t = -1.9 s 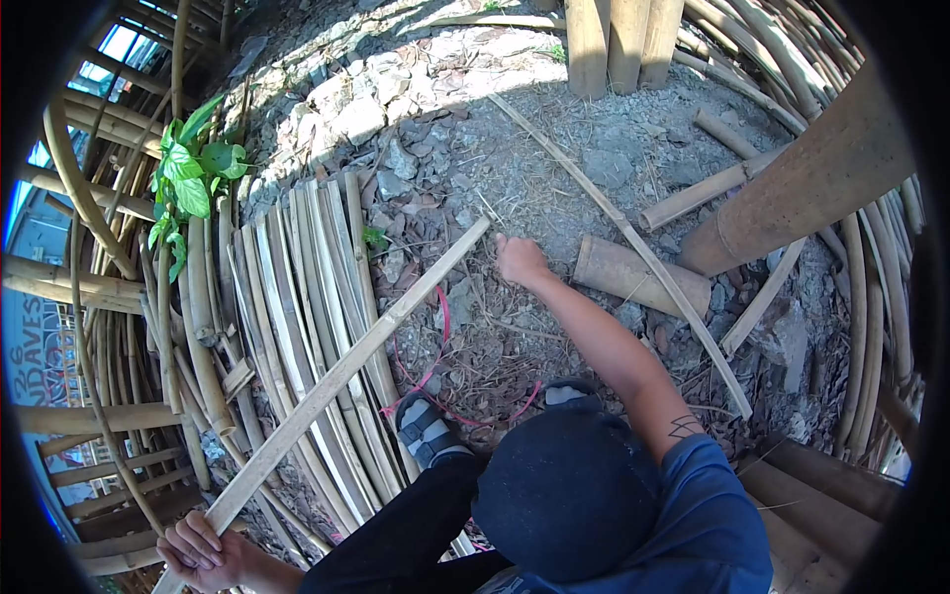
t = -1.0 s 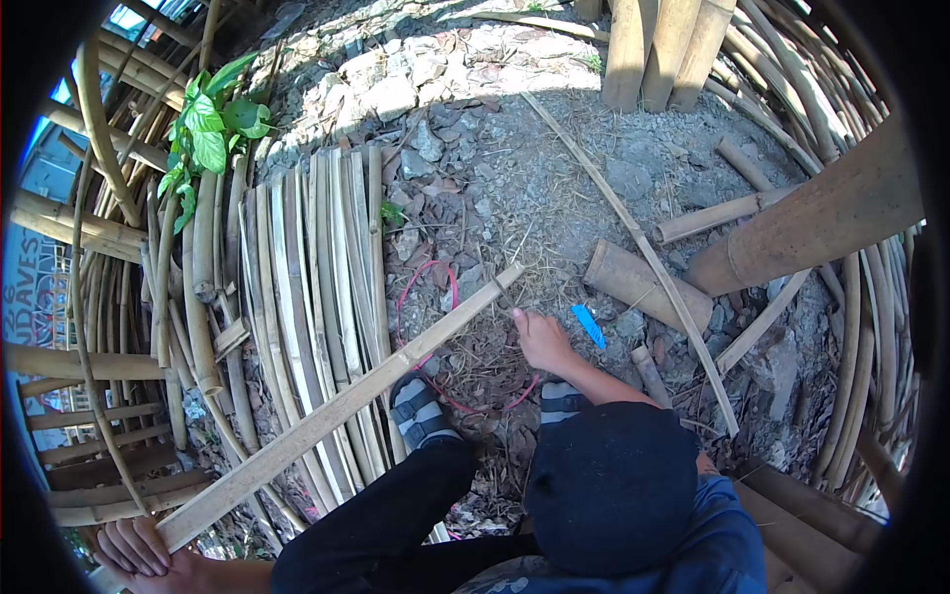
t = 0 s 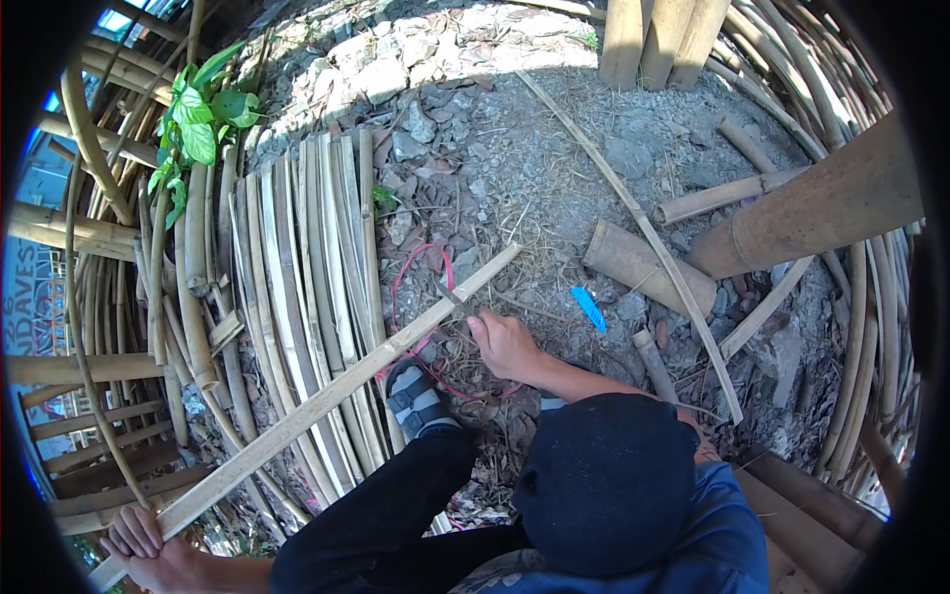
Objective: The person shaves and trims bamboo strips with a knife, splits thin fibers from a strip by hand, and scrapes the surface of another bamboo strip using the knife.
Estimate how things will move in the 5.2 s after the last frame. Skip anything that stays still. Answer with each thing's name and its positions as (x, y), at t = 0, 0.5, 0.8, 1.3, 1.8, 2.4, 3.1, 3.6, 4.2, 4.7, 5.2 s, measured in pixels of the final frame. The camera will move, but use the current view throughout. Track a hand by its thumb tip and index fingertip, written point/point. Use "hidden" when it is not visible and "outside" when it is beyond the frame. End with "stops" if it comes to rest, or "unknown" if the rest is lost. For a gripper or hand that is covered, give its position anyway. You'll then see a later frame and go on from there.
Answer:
long flat bamboo strip: (335, 392) (317, 401) (314, 390) (316, 402) (317, 396) (314, 396) (314, 405) (318, 393) stops
knife with green handle: (468, 309) (510, 271) (506, 266) (443, 336) (474, 301) (467, 301) (493, 276) (504, 270) (524, 254) (504, 283) (456, 335)
left hand: (100, 530)/(128, 550) (102, 527)/(126, 543) (98, 512)/(121, 522) (110, 560)/(121, 541) (110, 556)/(121, 532) (107, 554)/(122, 542) (119, 579)/(131, 563) (113, 562)/(126, 546) (113, 558)/(123, 539) (117, 574)/(130, 551) (119, 574)/(127, 544)
right hand: (473, 320)/(482, 330) (514, 271)/(519, 294) (511, 269)/(513, 294) (443, 347)/(456, 347) (479, 310)/(489, 324) (473, 307)/(483, 327) (494, 286)/(504, 305) (506, 276)/(514, 293) (528, 251)/(536, 278) (508, 289)/(519, 308) (460, 340)/(476, 340)

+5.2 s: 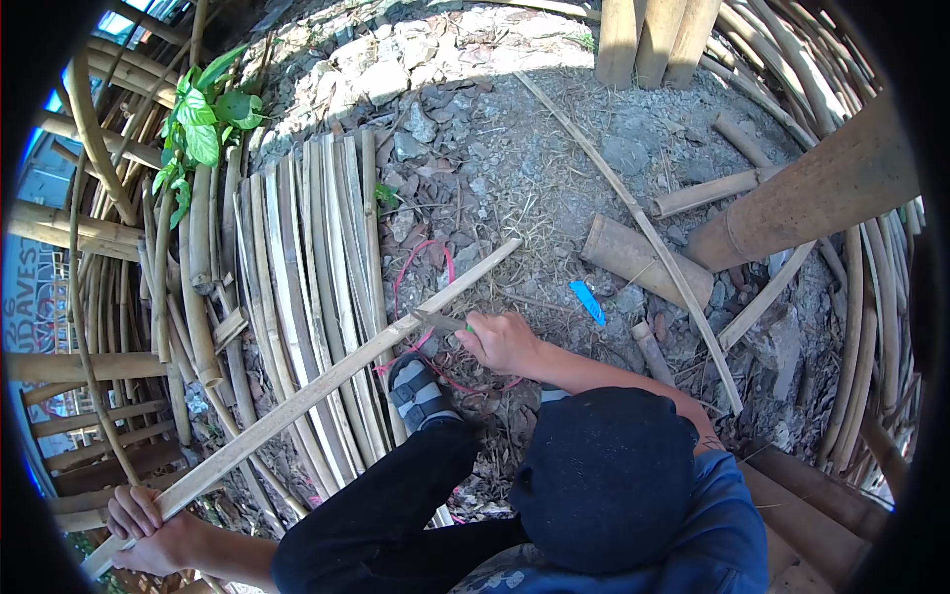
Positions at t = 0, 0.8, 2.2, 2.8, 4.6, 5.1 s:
knife with green handle: (457, 325) (475, 287) (520, 262) (504, 266) (527, 264) (544, 268)
left hand: (116, 561)/(126, 529) (117, 562)/(129, 534) (104, 536)/(119, 501) (106, 539)/(118, 508) (107, 541)/(118, 507) (103, 550)/(113, 521)
right hand: (461, 330)/(477, 330) (480, 294)/(494, 305) (524, 264)/(532, 285) (513, 267)/(526, 288) (526, 266)/(534, 288) (543, 266)/(552, 291)

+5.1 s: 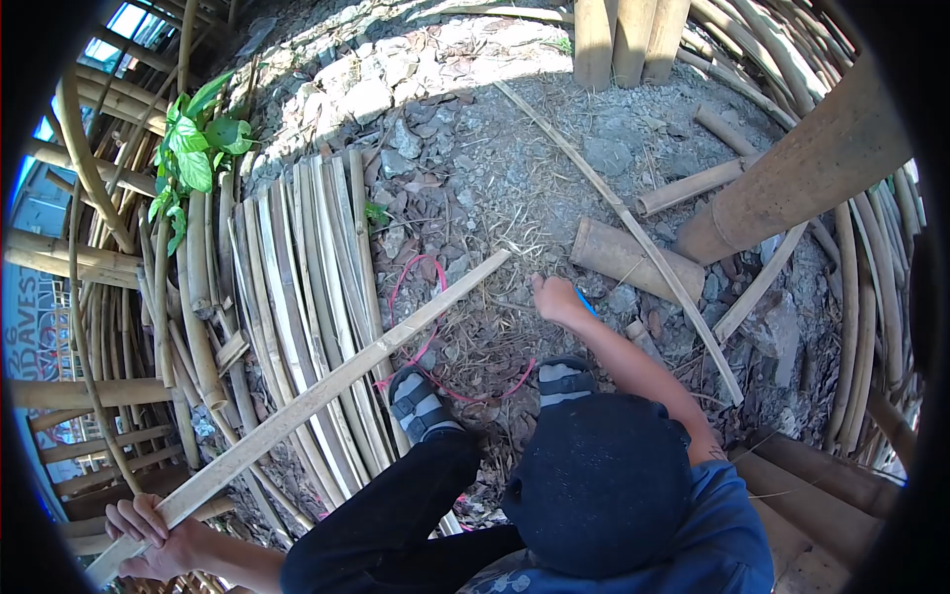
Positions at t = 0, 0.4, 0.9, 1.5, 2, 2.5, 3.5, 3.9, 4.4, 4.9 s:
long flat bamboo strip: (321, 394) (297, 405) (262, 399) (264, 425) (266, 454) (282, 463) (289, 460) (289, 466) (291, 455) (295, 444)
knife with green handle: (534, 275) (520, 278) (538, 244) (463, 295) (357, 399) (350, 404) (427, 329) (433, 324) (455, 312) (395, 356)
right hand: (532, 273)/(543, 296) (529, 279)/(546, 301) (526, 258)/(551, 278) (463, 299)/(486, 316) (364, 409)/(390, 409) (365, 406)/(397, 409) (427, 337)/(449, 345) (433, 334)/(454, 344) (456, 321)/(471, 324) (408, 362)/(426, 370)

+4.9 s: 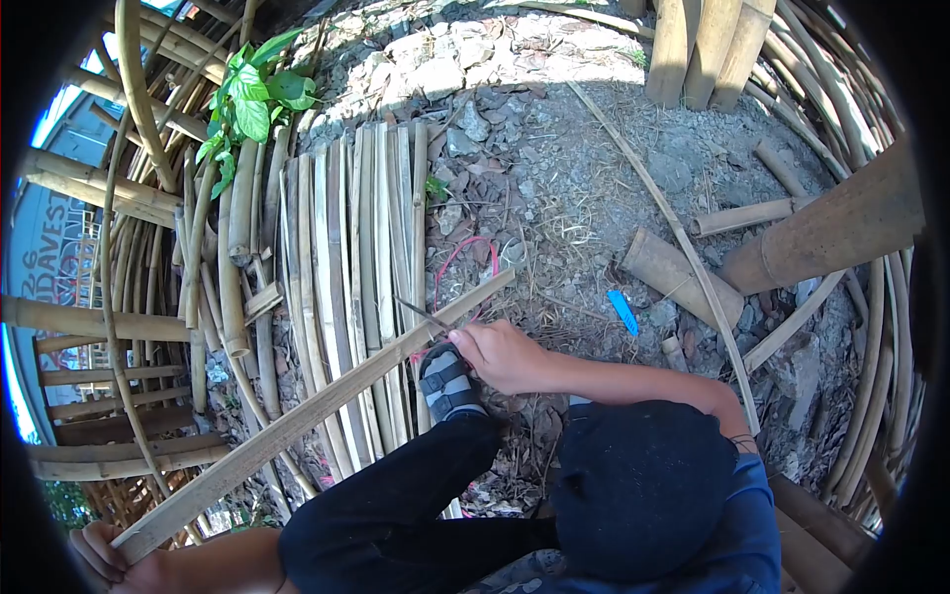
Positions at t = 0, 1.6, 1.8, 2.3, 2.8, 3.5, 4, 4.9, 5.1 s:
long flat bamboo strip: (327, 401) (333, 390) (329, 398) (331, 396) (331, 394) (326, 383) (323, 380) (333, 379) (338, 377)
knife with green handle: (447, 328) (461, 318) (527, 287) (506, 286) (495, 294) (537, 291) (530, 286) (586, 290) (603, 299)
right hand: (460, 335)/(475, 347) (477, 315)/(489, 327) (525, 290)/(541, 306) (511, 288)/(524, 307) (501, 299)/(505, 311) (538, 294)/(544, 318) (529, 292)/(539, 315) (603, 283)/(575, 305) (618, 288)/(594, 308)

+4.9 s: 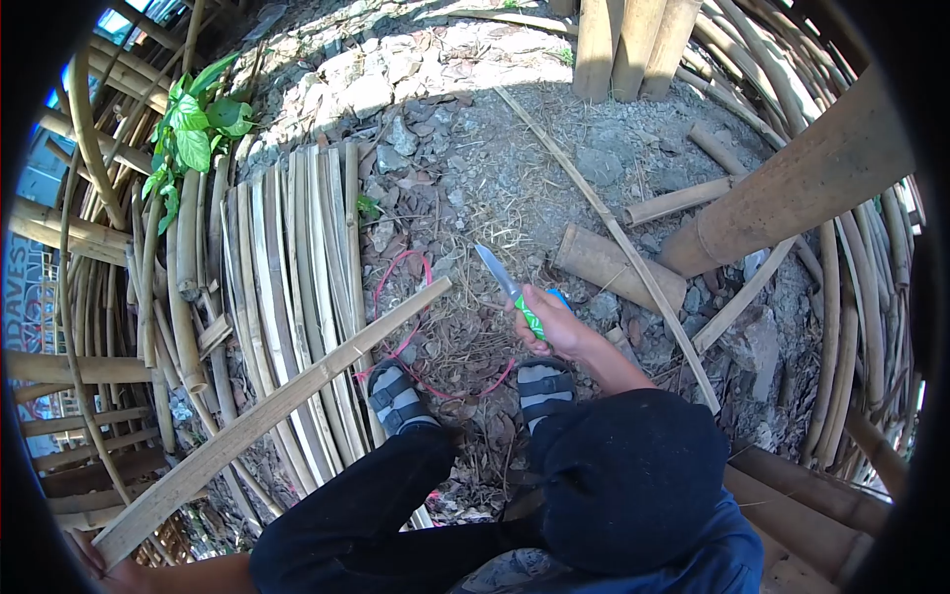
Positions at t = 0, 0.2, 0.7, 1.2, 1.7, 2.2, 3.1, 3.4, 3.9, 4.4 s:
long flat bamboo strip: (278, 404) (280, 402) (283, 404) (291, 398) (295, 397) (262, 426) (290, 435) (281, 435) (279, 434) (279, 445)
knife with green handle: (514, 293) (532, 299) (608, 238) (620, 233) (624, 235) (519, 294) (416, 339) (378, 384) (427, 315) (382, 357)
right hand: (530, 283)/(505, 308) (546, 287)/(525, 309) (606, 235)/(611, 241) (631, 220)/(635, 228) (634, 223)/(634, 234) (517, 265)/(500, 268) (420, 346)/(434, 353) (386, 394)/(410, 390) (432, 319)/(449, 330) (391, 367)/(415, 363)

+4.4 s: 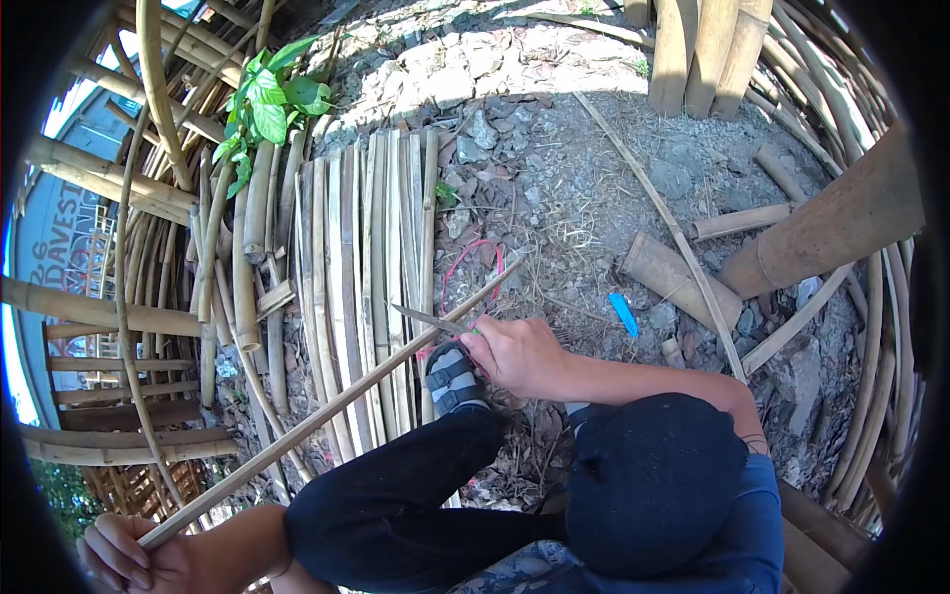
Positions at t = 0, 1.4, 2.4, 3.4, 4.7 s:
long flat bamboo strip: (341, 401) (335, 375) (328, 381) (349, 393) (348, 381)
knife with green handle: (457, 330) (454, 318) (498, 293) (525, 294) (490, 315)
right hand: (466, 340)/(487, 340) (474, 316)/(484, 331) (503, 297)/(517, 314) (526, 296)/(540, 314) (498, 322)/(507, 330)

